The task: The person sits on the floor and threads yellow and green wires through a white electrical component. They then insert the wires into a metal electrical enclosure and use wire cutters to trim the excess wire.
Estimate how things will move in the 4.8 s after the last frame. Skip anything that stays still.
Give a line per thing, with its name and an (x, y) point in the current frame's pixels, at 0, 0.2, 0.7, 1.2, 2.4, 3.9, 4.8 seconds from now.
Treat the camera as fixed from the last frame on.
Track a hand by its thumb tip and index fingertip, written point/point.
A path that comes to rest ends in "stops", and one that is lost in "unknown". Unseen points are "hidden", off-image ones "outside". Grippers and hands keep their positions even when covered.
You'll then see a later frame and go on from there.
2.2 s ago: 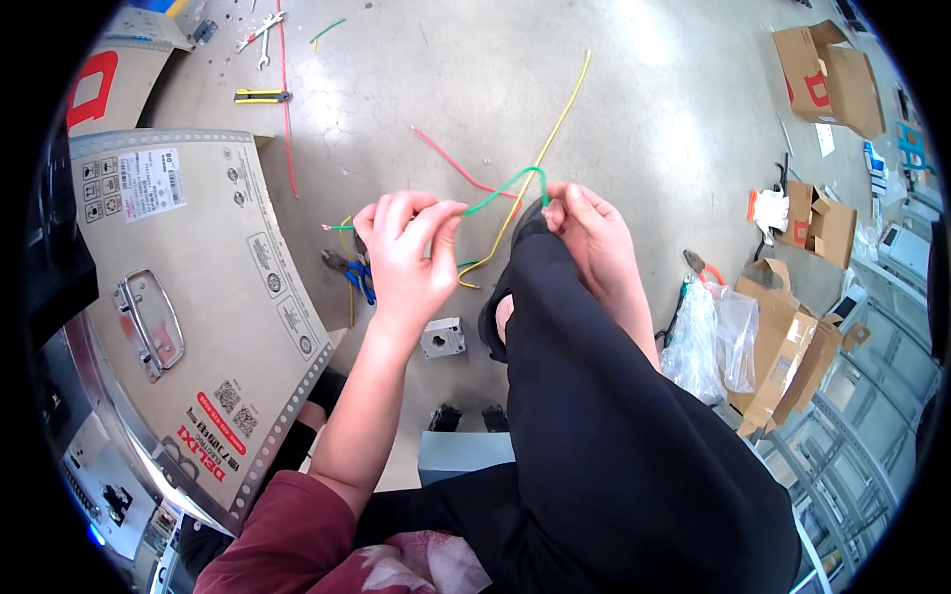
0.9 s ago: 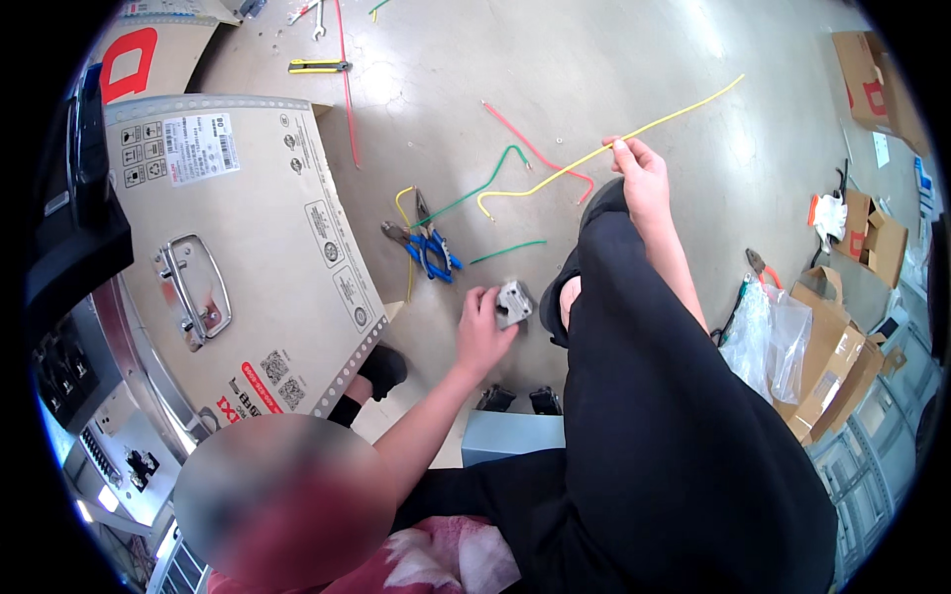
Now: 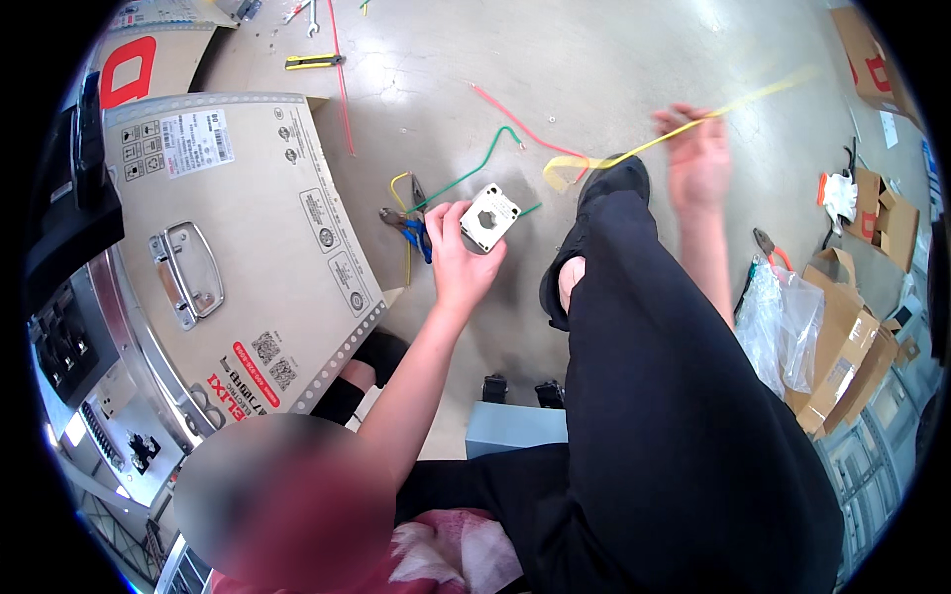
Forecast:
long yellow wire: (669, 135) (747, 115) (625, 92) (631, 118) (583, 201) (512, 140) (529, 136)
white current transformer: (487, 218) (482, 196) (495, 148) (500, 155) (449, 143) (471, 131) (592, 143)
left hand: (496, 240)/(467, 206) (492, 217)/(458, 175) (516, 174)/(474, 122) (485, 155)/(476, 134) (392, 127)/(464, 123) (427, 117)/(461, 117) (534, 116)/(573, 120)
right hand: (710, 115)/(694, 108) (797, 87)/(777, 79) (693, 174)/(685, 183) (693, 208)/(685, 217) (683, 242)/(675, 251) (647, 171)/(635, 145) (627, 176)/(623, 152)

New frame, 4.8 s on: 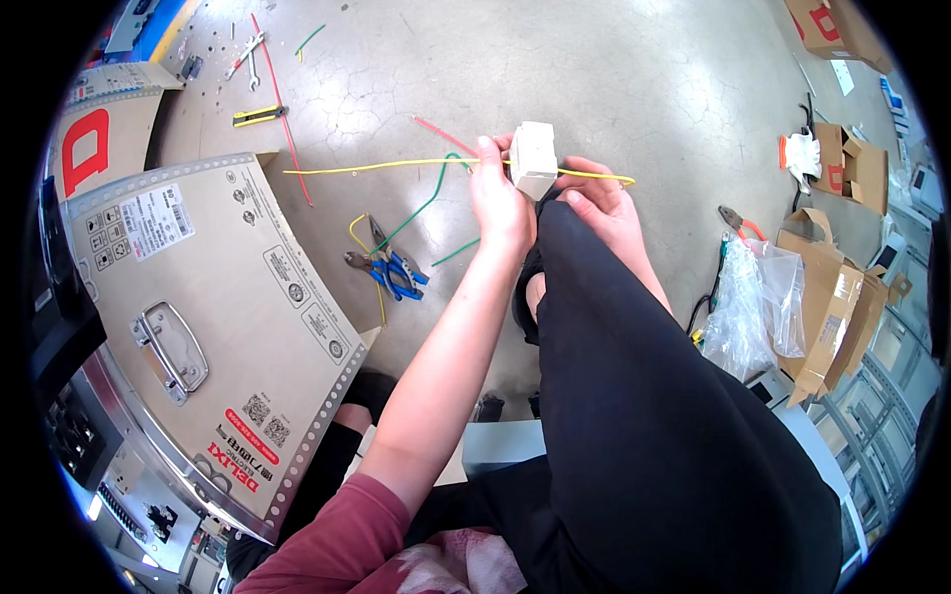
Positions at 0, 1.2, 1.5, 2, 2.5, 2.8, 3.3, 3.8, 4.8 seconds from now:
long yellow wire: (473, 160) (468, 176) (463, 164) (466, 168) (470, 167) (459, 168) (442, 162) (442, 169) (468, 127)
white current transformer: (533, 159) (517, 163) (520, 161) (520, 155) (523, 155) (504, 150) (488, 147) (516, 139) (542, 115)
left hand: (475, 140)/(515, 135) (482, 148)/(512, 142) (481, 138)/(504, 133) (487, 137)/(503, 137) (493, 151)/(505, 148) (480, 148)/(492, 150) (479, 154)/(484, 148) (509, 153)/(503, 146) (528, 120)/(530, 123)
right hand: (576, 183)/(570, 159) (553, 165)/(545, 160) (548, 158)/(540, 153) (550, 158)/(540, 152) (548, 155)/(542, 150) (532, 149)/(527, 144) (514, 146)/(509, 140) (539, 136)/(535, 137) (538, 102)/(536, 103)

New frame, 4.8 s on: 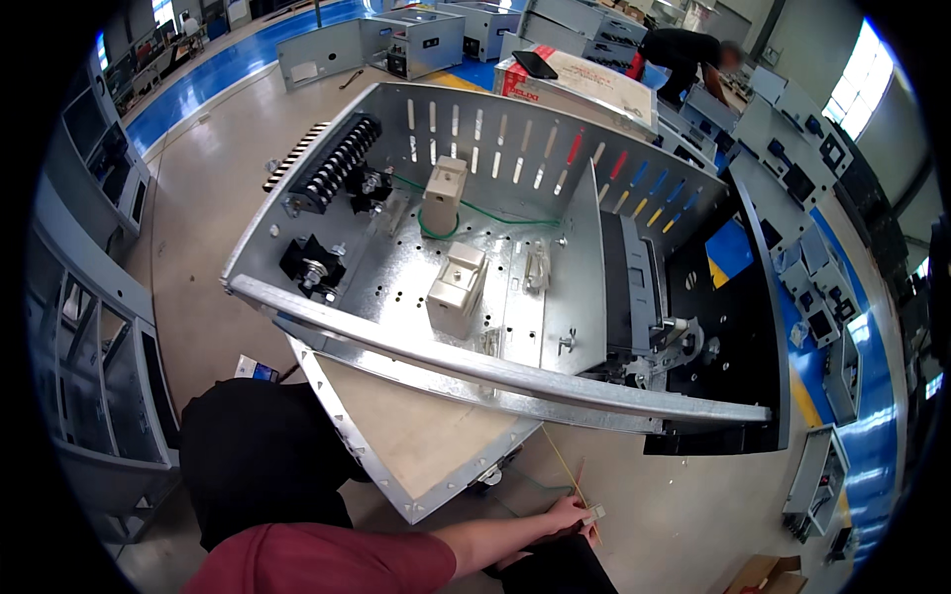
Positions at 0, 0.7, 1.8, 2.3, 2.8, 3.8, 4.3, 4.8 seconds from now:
right hand: (600, 509)/(596, 506) (601, 506)/(596, 503) (602, 502)/(596, 498) (605, 502)/(599, 498) (612, 497)/(606, 494) (602, 530)/(596, 519) (597, 527)/(591, 517) (585, 518)/(586, 511)

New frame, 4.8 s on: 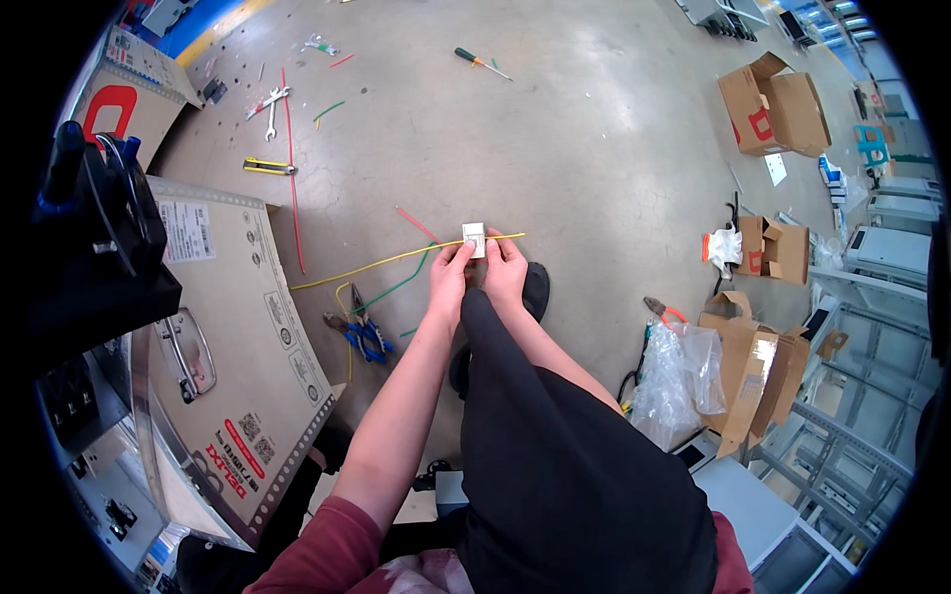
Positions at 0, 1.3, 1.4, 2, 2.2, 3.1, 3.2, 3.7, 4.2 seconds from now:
long yellow wire: (418, 251) (417, 251) (418, 250) (419, 252) (419, 249) (422, 245) (422, 245) (443, 228) (440, 219)
white current transformer: (474, 239) (473, 240) (474, 240) (474, 237) (476, 239) (494, 239) (498, 237) (510, 231) (508, 232)
left hand: (469, 241)/(475, 242) (469, 241)/(473, 241) (469, 241)/(473, 241) (469, 242)/(475, 244) (463, 243)/(463, 240) (350, 253)/(360, 245) (334, 254)/(344, 244) (338, 204)/(345, 194) (447, 198)/(432, 175)
right hand: (492, 238)/(488, 229) (490, 236)/(484, 229) (490, 236)/(484, 229) (479, 238)/(484, 229) (482, 238)/(484, 229) (501, 237)/(505, 227) (504, 235)/(509, 226) (517, 227)/(518, 222) (517, 228)/(517, 223)

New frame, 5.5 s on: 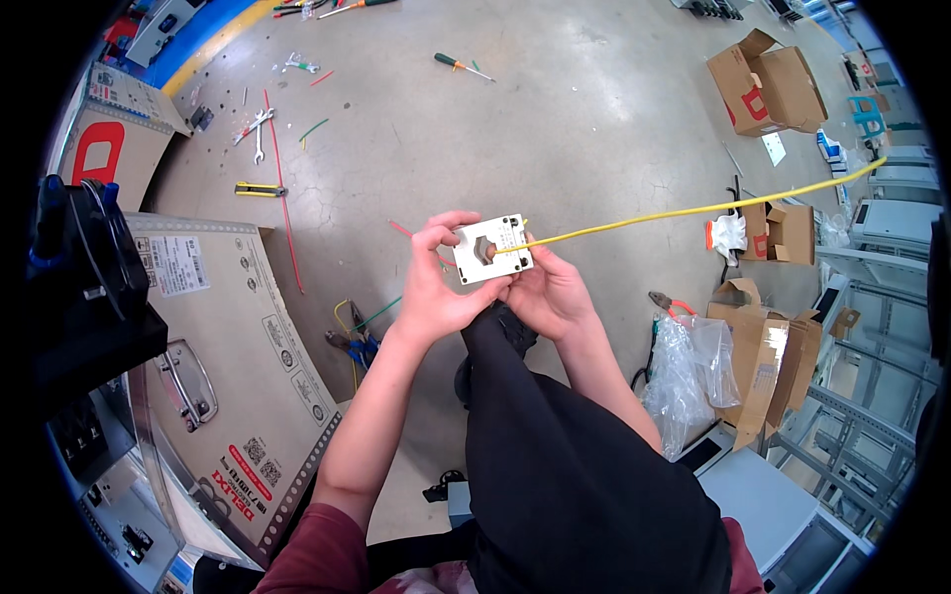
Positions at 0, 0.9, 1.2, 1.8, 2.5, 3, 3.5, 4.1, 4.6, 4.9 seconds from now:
long yellow wire: (639, 221) (599, 178) (385, 236) (393, 268) (425, 290) (405, 297) (405, 283) (393, 265) (395, 265) (403, 265)
white current transformer: (492, 248) (478, 251) (468, 235) (457, 241) (458, 241) (455, 246) (459, 246) (461, 247) (457, 246) (465, 247)
left hand: (502, 277)/(455, 238) (481, 274)/(471, 235) (444, 247)/(439, 235) (458, 258)/(436, 245) (449, 265)/(444, 239) (441, 253)/(444, 247) (444, 253)/(446, 248) (433, 246)/(443, 246) (415, 245)/(430, 249) (445, 276)/(428, 274)
right hand: (533, 239)/(500, 230) (513, 240)/(487, 241) (483, 229)/(477, 223) (464, 237)/(466, 230) (467, 237)/(467, 230) (479, 241)/(473, 236) (486, 244)/(483, 240) (481, 236)/(477, 234) (485, 233)/(480, 233) (490, 237)/(486, 236)

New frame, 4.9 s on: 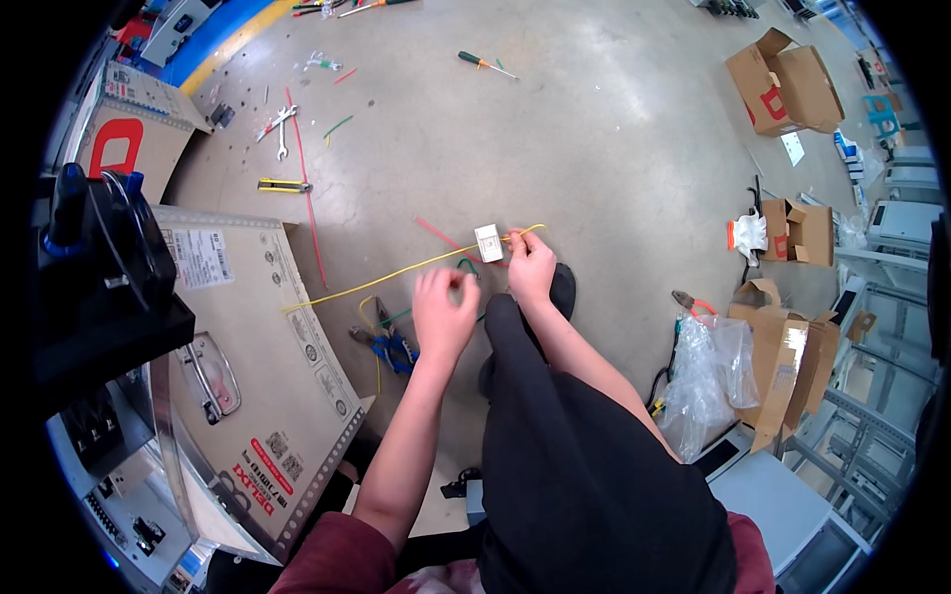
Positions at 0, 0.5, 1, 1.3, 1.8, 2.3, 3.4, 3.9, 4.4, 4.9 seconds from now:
long yellow wire: (426, 261) (428, 297) (431, 304) (433, 315) (433, 301) (429, 287) (461, 308) (448, 285) (404, 246) (465, 278)
white current transformer: (489, 244) (485, 234) (486, 242) (485, 239) (488, 240) (489, 238) (478, 228) (428, 225) (364, 227) (423, 265)
left hand: (469, 273)/(453, 270) (493, 256)/(474, 258) (489, 261)/(476, 255) (489, 258)/(478, 256) (490, 255)/(467, 222) (489, 255)/(470, 221) (488, 241)/(468, 215) (437, 225)/(412, 227) (360, 225)/(348, 242) (430, 257)/(415, 272)
right hand: (514, 234)/(510, 233) (515, 231)/(509, 231) (502, 231)/(500, 230) (503, 228)/(499, 228) (506, 223)/(506, 225) (497, 234)/(501, 230) (497, 257)/(518, 229) (447, 300)/(461, 291) (413, 258)/(410, 255) (486, 285)/(484, 279)

